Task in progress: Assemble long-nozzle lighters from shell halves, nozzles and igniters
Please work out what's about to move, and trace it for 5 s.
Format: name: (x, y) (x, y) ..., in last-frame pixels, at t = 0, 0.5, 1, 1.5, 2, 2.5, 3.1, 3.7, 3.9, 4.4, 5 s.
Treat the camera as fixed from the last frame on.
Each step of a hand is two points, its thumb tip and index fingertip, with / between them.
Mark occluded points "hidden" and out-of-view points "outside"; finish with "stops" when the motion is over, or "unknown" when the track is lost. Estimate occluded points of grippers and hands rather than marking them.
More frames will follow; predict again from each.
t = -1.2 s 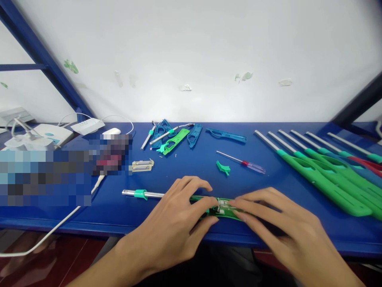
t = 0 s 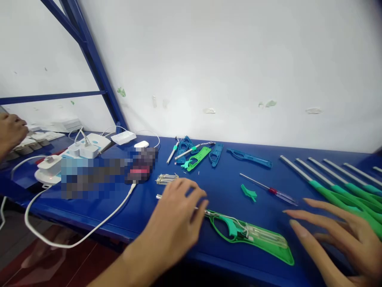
green lighter shell cover half: (199, 157) (199, 157) (202, 156) (205, 153) (207, 146) (247, 177) (264, 229) (250, 234) (249, 233) stops
left hand: (204, 200)/(207, 199) (188, 167)/(188, 161) (195, 167)/(191, 159) (195, 156)/(192, 156) (191, 145)/(191, 148) (208, 163)/(206, 179) (226, 206)/(232, 198) (207, 215)/(220, 208) (206, 215)/(220, 210) (205, 216)/(221, 210) (203, 214)/(218, 207)
right hand: (297, 230)/(292, 215) (309, 220)/(325, 210) (307, 221)/(310, 209) (308, 221)/(307, 211) (309, 220)/(306, 212) (301, 229)/(305, 201) (288, 254)/(280, 222) (266, 253)/(258, 226) (266, 252)/(258, 224) (265, 250)/(254, 221) (269, 248)/(252, 220)

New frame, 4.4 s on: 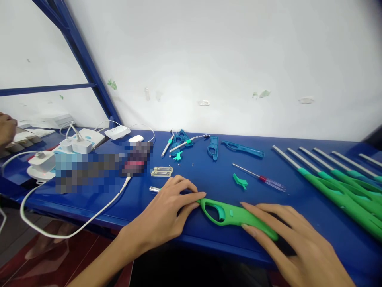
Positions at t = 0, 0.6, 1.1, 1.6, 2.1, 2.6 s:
green lighter body with metal nozzle: (221, 214) (220, 213) (222, 213) (223, 216) (237, 215) (246, 219)
green lighter shell cover half: (236, 215) (236, 214) (237, 214) (239, 216) (251, 214) (261, 219)
left hand: (197, 203)/(212, 197) (195, 202)/(209, 195) (195, 204)/(213, 196) (205, 215)/(210, 204) (211, 201)/(216, 205) (225, 202)/(233, 207)
right hand: (251, 231)/(243, 206) (254, 229)/(241, 205) (250, 223)/(242, 205) (248, 223)/(244, 208) (251, 222)/(244, 211) (251, 223)/(244, 212)

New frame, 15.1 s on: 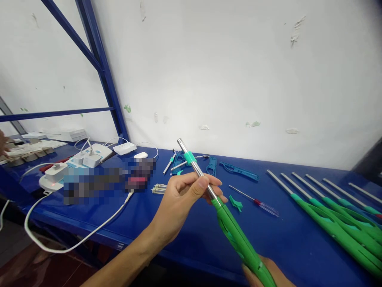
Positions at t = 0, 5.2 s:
green lighter body with metal nozzle: (223, 211) (234, 219)
green lighter shell cover half: (233, 235) (250, 230)
left hand: (211, 175)/(222, 186) (238, 208)/(229, 201)

